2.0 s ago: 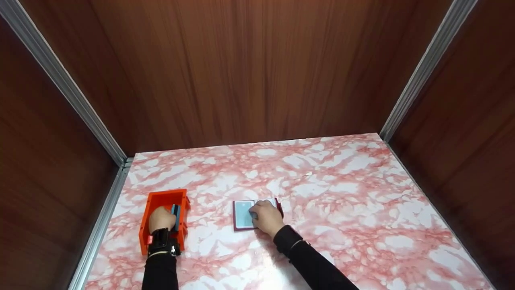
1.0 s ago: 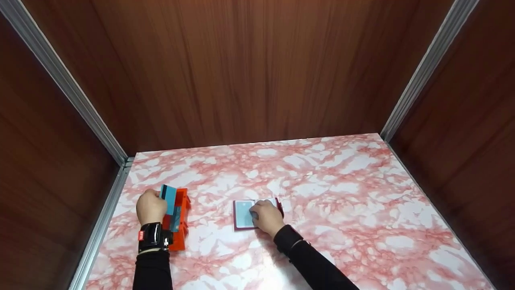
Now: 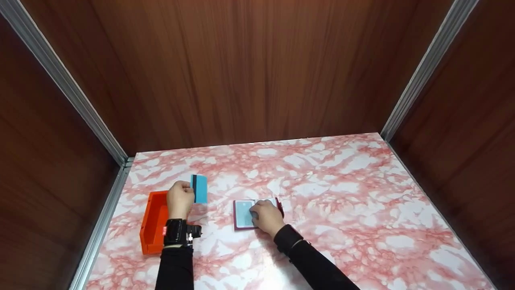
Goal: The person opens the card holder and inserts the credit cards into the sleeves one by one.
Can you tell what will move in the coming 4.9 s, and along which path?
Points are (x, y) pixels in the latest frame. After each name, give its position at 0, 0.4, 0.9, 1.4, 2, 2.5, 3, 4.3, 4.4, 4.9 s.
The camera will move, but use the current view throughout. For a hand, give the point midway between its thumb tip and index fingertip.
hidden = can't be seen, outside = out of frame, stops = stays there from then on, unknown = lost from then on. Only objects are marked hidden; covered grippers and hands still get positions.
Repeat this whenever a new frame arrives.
teal card with black stripe: (200, 188) (217, 189) (235, 191) (250, 194) (257, 197) (257, 196) (260, 199) (261, 208) stops
left hand: (193, 184) (211, 184) (231, 187) (245, 191) (252, 193) (253, 194) (246, 195) (241, 207) stops
right hand: (257, 213) (257, 210) (263, 192) (266, 187) (267, 188) (267, 189) (270, 192) (271, 200) stops

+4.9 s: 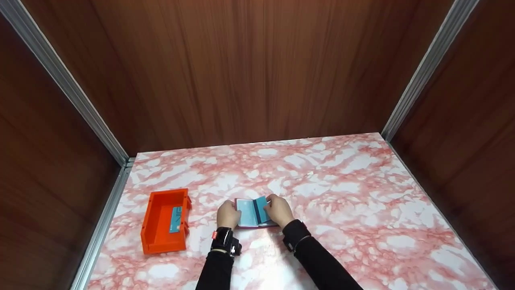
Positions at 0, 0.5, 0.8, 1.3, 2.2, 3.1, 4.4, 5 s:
teal card with black stripe: (262, 209) (260, 210) (259, 210) (258, 211) (254, 211) (248, 213) stops
right hand: (270, 201) (270, 202) (270, 202) (268, 203) (265, 205) (259, 205) (268, 198) (273, 197)

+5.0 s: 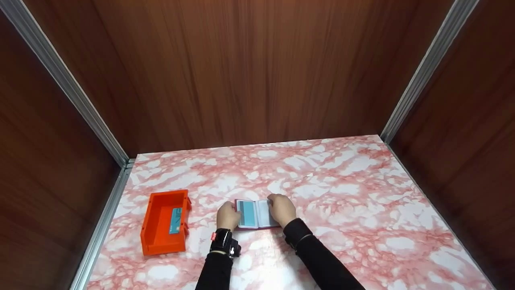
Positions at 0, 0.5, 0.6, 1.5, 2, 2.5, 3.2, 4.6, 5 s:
right hand: (273, 199) (273, 200) (273, 201) (268, 203) (263, 206) (259, 207) (254, 208) (255, 206) (260, 202)

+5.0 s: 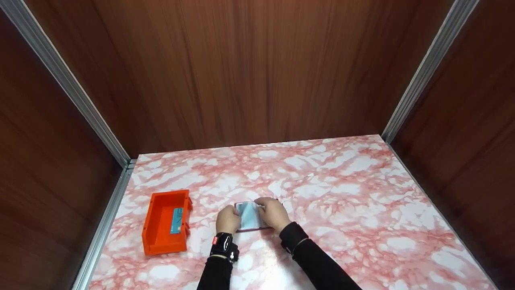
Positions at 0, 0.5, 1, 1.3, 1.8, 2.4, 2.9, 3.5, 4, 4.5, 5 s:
left hand: (242, 214) (241, 213) (241, 214) (241, 211) (230, 198) (197, 194) (175, 205) (178, 219) stops
right hand: (261, 202) (271, 200) (276, 204) (276, 205) stops

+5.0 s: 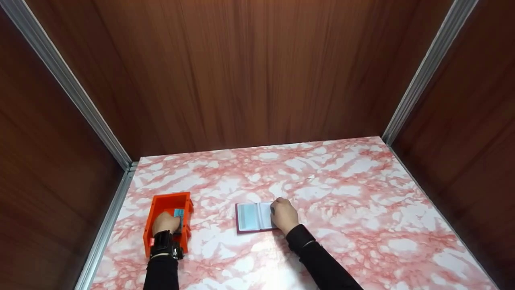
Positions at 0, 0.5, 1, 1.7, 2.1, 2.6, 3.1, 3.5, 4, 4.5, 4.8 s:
teal VIP card: (179, 219) (180, 217) (178, 215) (169, 198) (184, 192) (208, 193) (230, 198) (241, 202) (252, 204) (257, 207) (259, 207)
left hand: (180, 220) (179, 218) (177, 216) (165, 199) (178, 191) (204, 192) (226, 197) (238, 201) (249, 204) (256, 208) (257, 208)
right hand: (277, 210) (277, 209) (278, 210) (277, 209) (277, 209) (275, 204) (275, 200) (271, 197) (266, 197) stops

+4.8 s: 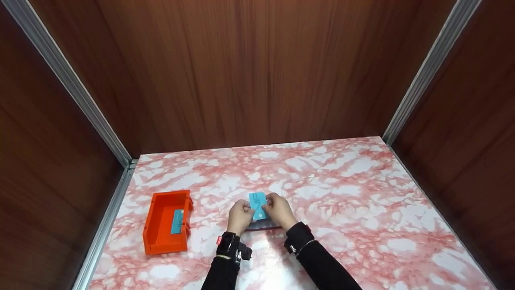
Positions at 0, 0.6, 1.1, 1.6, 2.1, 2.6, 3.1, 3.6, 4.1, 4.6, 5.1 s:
teal VIP card: (258, 206) (260, 205) (262, 207) (263, 211) (262, 213) (259, 214) (257, 213) (252, 214) (248, 215) stops
left hand: (256, 207) (252, 204) (244, 207) (242, 211) stops
right hand: (268, 200) (269, 199) (273, 201) (273, 204) (272, 205) (270, 206) (269, 207) (266, 209) (262, 209) (261, 210) (267, 203)

